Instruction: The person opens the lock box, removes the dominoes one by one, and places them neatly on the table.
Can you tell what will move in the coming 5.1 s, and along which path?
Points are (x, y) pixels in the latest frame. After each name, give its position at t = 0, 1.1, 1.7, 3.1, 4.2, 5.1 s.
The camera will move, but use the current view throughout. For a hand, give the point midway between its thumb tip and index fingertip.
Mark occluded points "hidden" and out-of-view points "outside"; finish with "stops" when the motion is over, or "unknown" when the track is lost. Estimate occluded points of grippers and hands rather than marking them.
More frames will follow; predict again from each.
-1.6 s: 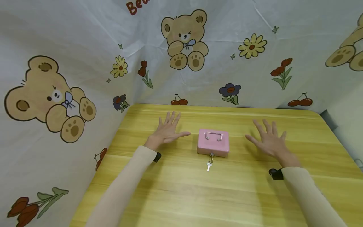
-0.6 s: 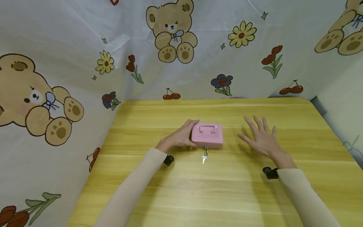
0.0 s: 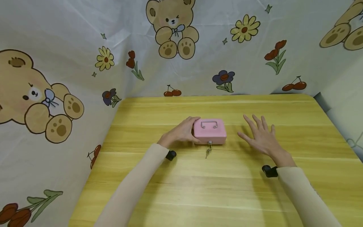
silver keys on a ring: (209, 150) (213, 139) (214, 137) (213, 135) (213, 136) (211, 140)

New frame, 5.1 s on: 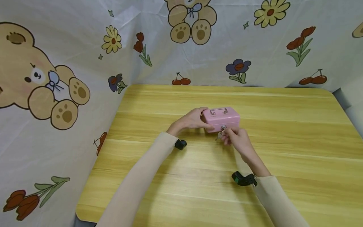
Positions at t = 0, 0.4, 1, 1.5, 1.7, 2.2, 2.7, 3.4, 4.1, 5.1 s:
pink lock box: (221, 119) (222, 120) (221, 120) (222, 120) (221, 120) (221, 121) (221, 123) (220, 126) stops
silver keys on a ring: (221, 134) (220, 133) (222, 133) (223, 133) (224, 131) (224, 132) (221, 137) (216, 145) stops
left hand: (213, 118) (214, 118) (214, 118) (214, 118) (214, 118) (214, 119) (213, 121) (213, 124) stops
right hand: (227, 133) (227, 132) (227, 133) (229, 133) (232, 133) (247, 126) (248, 125) (247, 126) (244, 126) (230, 128)

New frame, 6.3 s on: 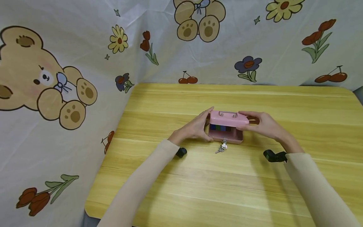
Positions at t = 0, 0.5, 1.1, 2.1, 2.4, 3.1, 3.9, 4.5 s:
right hand: (242, 120) (243, 110) (242, 104) (252, 105) (259, 108) (234, 119) stops

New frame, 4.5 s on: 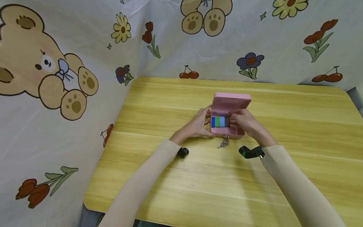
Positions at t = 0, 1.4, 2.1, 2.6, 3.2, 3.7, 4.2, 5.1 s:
brown domino: (227, 122) (226, 123) (229, 121) (255, 124) (268, 129) (270, 129) stops
right hand: (234, 114) (230, 121) (233, 118) (259, 120) (272, 125) (276, 125) (277, 126) (276, 118)

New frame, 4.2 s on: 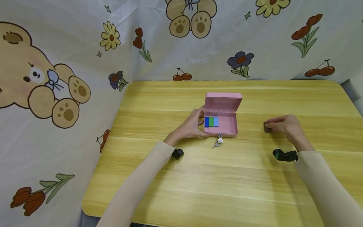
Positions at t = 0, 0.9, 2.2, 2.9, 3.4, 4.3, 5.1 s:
right hand: (271, 123) (269, 115) (222, 114) (222, 117) (221, 119) (218, 120) (226, 115)

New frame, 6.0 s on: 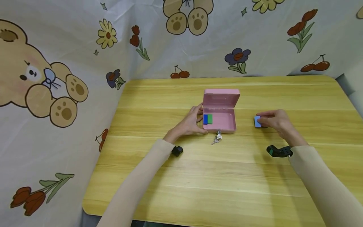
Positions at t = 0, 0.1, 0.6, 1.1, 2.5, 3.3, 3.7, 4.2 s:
right hand: (261, 117) (260, 117) (260, 117) (257, 120) (219, 114) (216, 115) stops

